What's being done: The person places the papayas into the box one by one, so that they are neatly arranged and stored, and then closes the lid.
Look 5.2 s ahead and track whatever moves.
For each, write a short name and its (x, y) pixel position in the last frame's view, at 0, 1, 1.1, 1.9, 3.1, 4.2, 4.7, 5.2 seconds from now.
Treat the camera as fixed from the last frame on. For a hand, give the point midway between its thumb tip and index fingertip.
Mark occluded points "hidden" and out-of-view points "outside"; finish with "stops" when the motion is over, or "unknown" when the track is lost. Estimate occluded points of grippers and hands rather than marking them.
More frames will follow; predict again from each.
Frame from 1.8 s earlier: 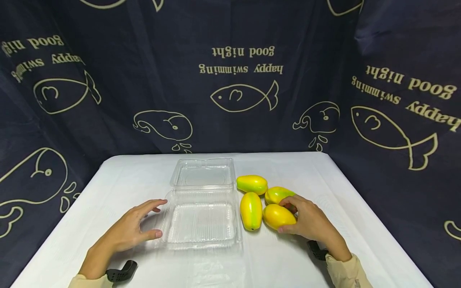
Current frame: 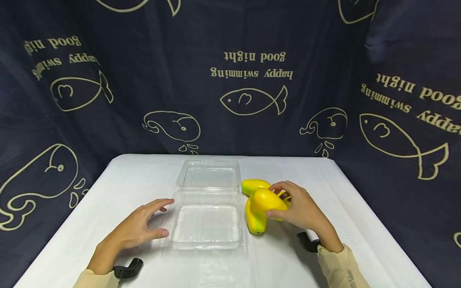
yellow papaya: (269, 203) (229, 193) (223, 194) (201, 212) (192, 230) stops
right hand: (268, 203) (228, 193) (223, 194) (199, 212) (189, 231) (203, 208) (221, 191) (249, 174)

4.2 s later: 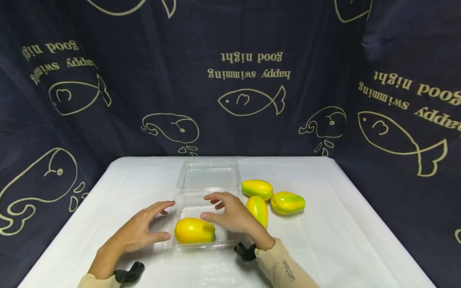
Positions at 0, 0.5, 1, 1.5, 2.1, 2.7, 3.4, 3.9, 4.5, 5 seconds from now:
green-yellow papaya: (287, 203) (287, 203) (287, 203) (287, 203) (287, 203) (287, 203) (285, 203) (285, 201) (286, 192) (275, 179)
right hand: (202, 209) (220, 192) (247, 174) (273, 170) (281, 183) (282, 196) (281, 202) (282, 200) (282, 190) (271, 175)

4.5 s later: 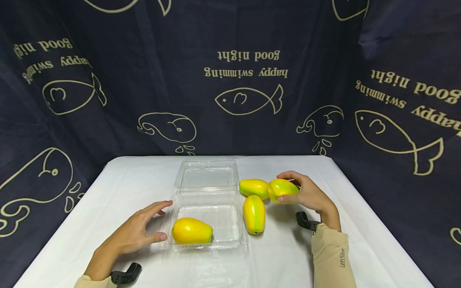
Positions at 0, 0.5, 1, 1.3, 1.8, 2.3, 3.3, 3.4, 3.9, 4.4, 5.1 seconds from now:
green-yellow papaya: (283, 191) (272, 178) (252, 172) (236, 176) (221, 182) (201, 191) (190, 203) (189, 205) (190, 207) (191, 207) (195, 208)
right hand: (279, 189) (269, 174) (248, 168) (232, 172) (216, 178) (196, 188) (184, 203) (184, 205) (185, 208) (187, 207) (191, 206)

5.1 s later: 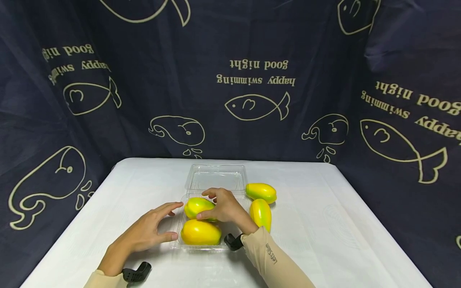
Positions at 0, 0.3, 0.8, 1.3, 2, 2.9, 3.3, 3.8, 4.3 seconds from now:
right hand: (199, 207) (202, 205) (209, 198) (219, 194) (239, 196) (263, 207) (260, 213) stops

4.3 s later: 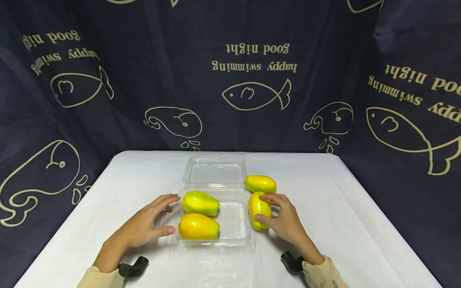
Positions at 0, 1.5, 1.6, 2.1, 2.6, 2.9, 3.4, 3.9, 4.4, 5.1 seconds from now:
yellow papaya with green stripe: (259, 210) (264, 210) (265, 209) (264, 202) (254, 191) (246, 191) (236, 193) (229, 197) stops
right hand: (259, 209) (267, 206) (267, 205) (266, 199) (256, 190) (248, 189) (237, 193) (229, 199) stops

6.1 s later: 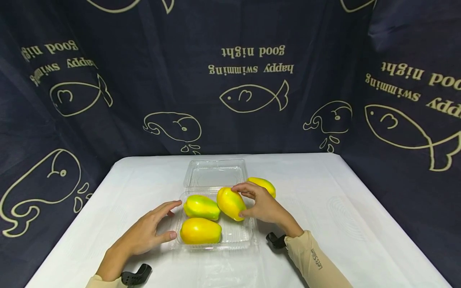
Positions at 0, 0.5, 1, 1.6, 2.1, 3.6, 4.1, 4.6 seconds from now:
yellow papaya with green edge: (263, 187) (263, 187) (263, 187) (263, 187) (261, 189) (264, 185) (269, 178) (265, 171)
right hand: (235, 204) (236, 199) (247, 184) (261, 180) (258, 185) (263, 184) (269, 177) (267, 172)

